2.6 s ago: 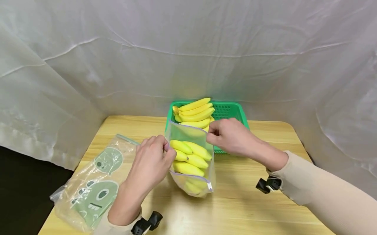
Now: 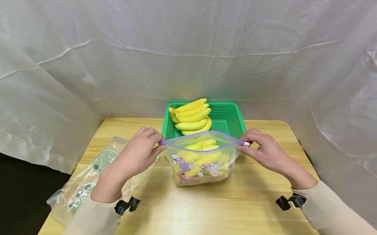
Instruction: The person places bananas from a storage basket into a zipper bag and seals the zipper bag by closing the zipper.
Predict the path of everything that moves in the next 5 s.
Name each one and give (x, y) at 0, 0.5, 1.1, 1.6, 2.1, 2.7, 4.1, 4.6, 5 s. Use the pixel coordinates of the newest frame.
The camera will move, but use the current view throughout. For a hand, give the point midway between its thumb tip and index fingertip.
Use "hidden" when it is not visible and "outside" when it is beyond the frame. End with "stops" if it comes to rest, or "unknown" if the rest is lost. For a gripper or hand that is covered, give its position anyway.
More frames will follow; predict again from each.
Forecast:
purple-zip cartoon bag with bananas: (202, 161) (198, 164) (198, 163) (195, 166) (188, 184) (187, 178) (198, 164) stops
left hand: (165, 147) (157, 150) (174, 149) (183, 156) (172, 160) (193, 151) (226, 136) stops
right hand: (240, 148) (235, 149) (231, 148) (222, 152) (219, 160) (220, 153) (227, 138) stops

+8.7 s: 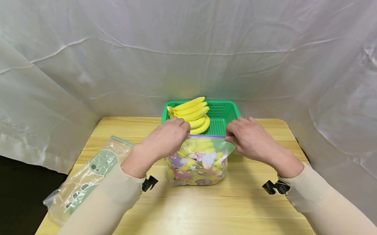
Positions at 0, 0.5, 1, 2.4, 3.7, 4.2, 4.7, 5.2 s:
purple-zip cartoon bag with bananas: (198, 161) (198, 161) (199, 161) (202, 162) (221, 184) (217, 184) (222, 184) (238, 187)
left hand: (189, 136) (185, 136) (180, 136) (167, 135) (186, 150) (187, 148) (190, 153) (190, 154)
right hand: (229, 139) (230, 139) (232, 139) (239, 140) (245, 147) (219, 161) (211, 177) (231, 180)

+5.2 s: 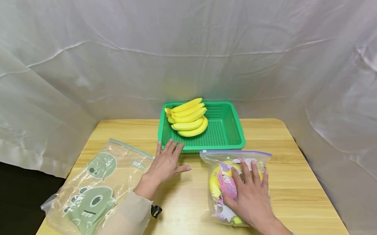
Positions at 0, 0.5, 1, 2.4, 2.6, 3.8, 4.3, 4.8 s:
purple-zip cartoon bag with bananas: (236, 187) (265, 174) (276, 160) (268, 130) stops
clear zipper bag with green monster print: (95, 188) (95, 188) (95, 188) (95, 188) (95, 188) (95, 188) (96, 185) (103, 185)
right hand: (229, 181) (257, 166) (268, 158) (258, 129) (259, 129) (242, 133) (231, 140) (231, 141)

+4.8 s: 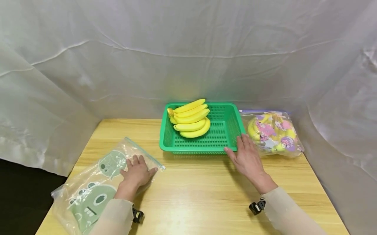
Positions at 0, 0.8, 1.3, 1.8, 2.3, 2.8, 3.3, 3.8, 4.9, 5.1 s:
clear zipper bag with green monster print: (104, 187) (132, 194) (149, 189) (149, 194) (149, 194) (149, 193) (161, 192) (192, 192) (163, 175) (160, 174)
left hand: (149, 162) (172, 207) (188, 201) (191, 194) (193, 181) (194, 186) (204, 187) (189, 170) (130, 164) (120, 161)
right hand: (234, 143) (235, 142) (234, 142) (230, 146) (212, 169) (208, 181) (208, 187) (224, 166) (191, 153) (202, 151)

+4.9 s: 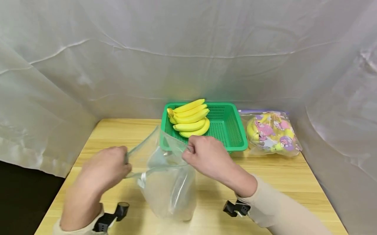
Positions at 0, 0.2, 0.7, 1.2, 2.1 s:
clear zipper bag with green monster print: (167, 176) (164, 175) (172, 170) (172, 171) (175, 170)
left hand: (131, 165) (122, 162) (151, 151) (146, 143) (158, 150)
right hand: (193, 154) (205, 151) (212, 143) (216, 148) (208, 140)

